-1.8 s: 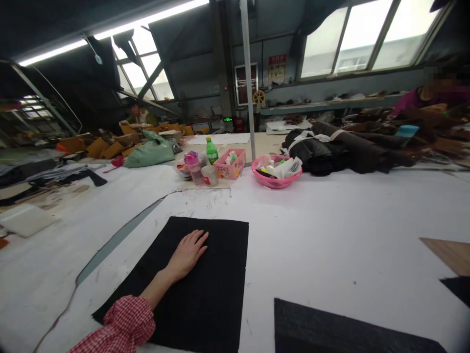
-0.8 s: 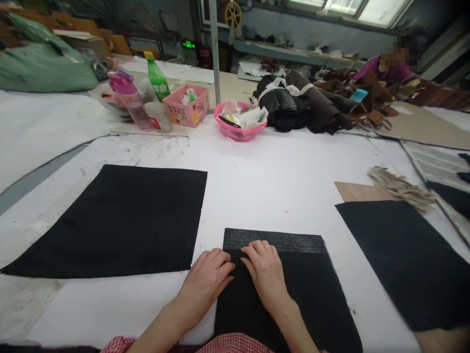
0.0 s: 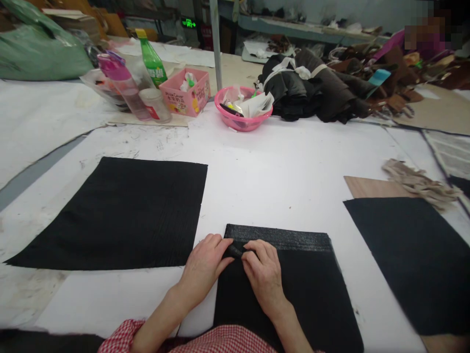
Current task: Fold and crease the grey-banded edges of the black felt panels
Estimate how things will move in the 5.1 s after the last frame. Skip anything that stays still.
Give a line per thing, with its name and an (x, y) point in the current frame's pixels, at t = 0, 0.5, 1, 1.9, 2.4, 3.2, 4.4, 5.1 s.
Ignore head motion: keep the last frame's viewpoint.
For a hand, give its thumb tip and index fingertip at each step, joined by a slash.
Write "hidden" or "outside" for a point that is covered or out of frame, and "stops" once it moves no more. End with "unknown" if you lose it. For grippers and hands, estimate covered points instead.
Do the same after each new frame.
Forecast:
left hand: (229, 257)/(233, 244) (229, 256)/(234, 244) (228, 256)/(230, 260) (235, 255)/(233, 259) (237, 253)/(234, 257) (233, 247)/(235, 246) (226, 249)/(231, 248) (226, 251)/(231, 249)
right hand: (247, 256)/(244, 260) (247, 256)/(245, 259) (250, 256)/(243, 252) (257, 256)/(266, 254) (353, 260)/(363, 269) (247, 249)/(243, 247) (248, 249)/(240, 246) (250, 247)/(239, 245)

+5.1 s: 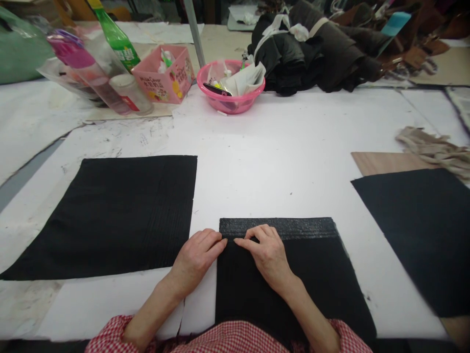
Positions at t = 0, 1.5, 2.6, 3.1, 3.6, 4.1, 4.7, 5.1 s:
left hand: (221, 247)/(227, 244) (215, 254)/(226, 241) (224, 258)/(240, 242) (227, 258)/(246, 242) (232, 255)/(252, 242) (241, 254)/(261, 241) (250, 254)/(270, 241) (253, 254)/(272, 242)
right hand: (247, 241)/(235, 240) (245, 244)/(236, 241) (259, 246)/(250, 241) (271, 242)/(261, 241) (272, 244)/(261, 240) (287, 244)/(277, 242) (294, 244)/(284, 243) (302, 244)/(291, 243)

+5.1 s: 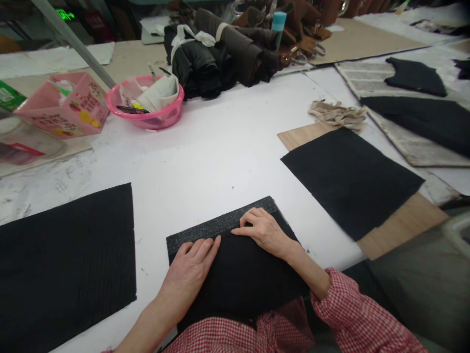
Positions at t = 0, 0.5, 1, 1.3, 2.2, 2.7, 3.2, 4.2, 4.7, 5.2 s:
black felt panel: (239, 275) (239, 274) (240, 272) (240, 272) (241, 269) (243, 269) (242, 269) (244, 267) stops
left hand: (202, 257)/(219, 239) (208, 254)/(226, 236) (215, 250)/(231, 233) (218, 248)/(236, 231) (229, 242)/(246, 227) (233, 240)/(250, 225) (241, 236)/(256, 222) (246, 237)/(261, 225) (248, 237)/(260, 225) (252, 238)/(258, 230)
right hand: (242, 230)/(233, 232) (242, 232)/(234, 231) (251, 227)/(243, 227) (251, 228)/(244, 227) (265, 221)/(257, 220) (267, 222)/(258, 220) (276, 217)/(266, 216) (279, 213)/(271, 213) (281, 212)/(274, 207) (263, 219)/(261, 220)

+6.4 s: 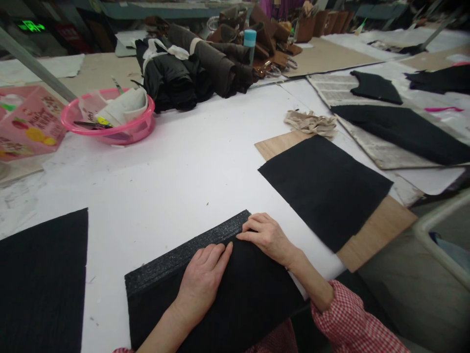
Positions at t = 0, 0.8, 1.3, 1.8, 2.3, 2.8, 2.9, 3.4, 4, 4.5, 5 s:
left hand: (221, 261)/(232, 245) (220, 259)/(235, 242) (223, 255)/(240, 238) (227, 251)/(244, 236) (232, 248)/(247, 233) (234, 247)/(245, 232) (234, 247)/(245, 232) (234, 248)/(246, 233) (239, 246)/(251, 231) stops
right hand: (244, 237)/(238, 238) (249, 237)/(242, 236) (254, 233)/(248, 232) (257, 230)/(252, 231) (259, 229)/(252, 230) (259, 229)/(253, 227) (259, 230)/(254, 229) (259, 231)/(254, 231) (262, 227)/(254, 223) (262, 227)/(255, 228) (262, 228)/(255, 227)

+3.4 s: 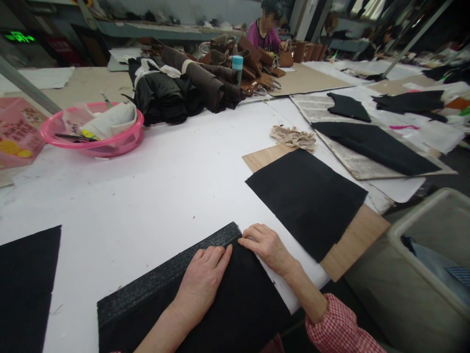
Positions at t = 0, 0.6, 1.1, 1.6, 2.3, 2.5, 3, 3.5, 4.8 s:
black felt panel: (197, 316) (195, 315) (194, 314) (194, 315) (195, 315) (195, 316) (195, 317) (195, 316) (193, 336)
left hand: (220, 263)/(232, 246) (225, 260)/(237, 244) (225, 259)/(238, 244) (225, 258)/(238, 241) (226, 259)/(239, 242) (225, 259)/(239, 242) (225, 258)/(239, 241) (227, 257)/(240, 240) outside/(145, 317)
right hand: (245, 244)/(240, 244) (247, 239)/(239, 236) (247, 240)/(241, 240) (247, 241)/(241, 240) (248, 242)/(242, 237) (252, 239)/(245, 233) (248, 241)/(242, 240) stops

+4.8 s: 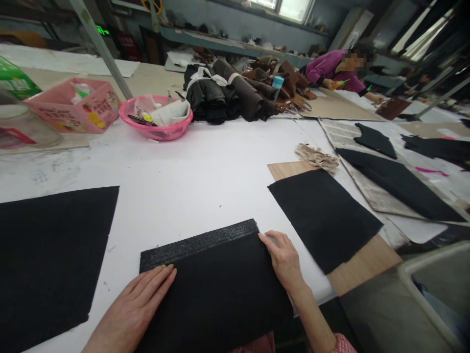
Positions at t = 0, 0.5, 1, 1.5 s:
black felt panel: (214, 299) (210, 307) (208, 307) (206, 314)
left hand: (151, 295)/(179, 273) (145, 297)/(156, 278) (141, 296)/(140, 291) (145, 288)/(148, 267)
right hand: (270, 244)/(260, 236) (237, 250)/(233, 246) (235, 254)/(233, 254) (229, 268)/(229, 269)

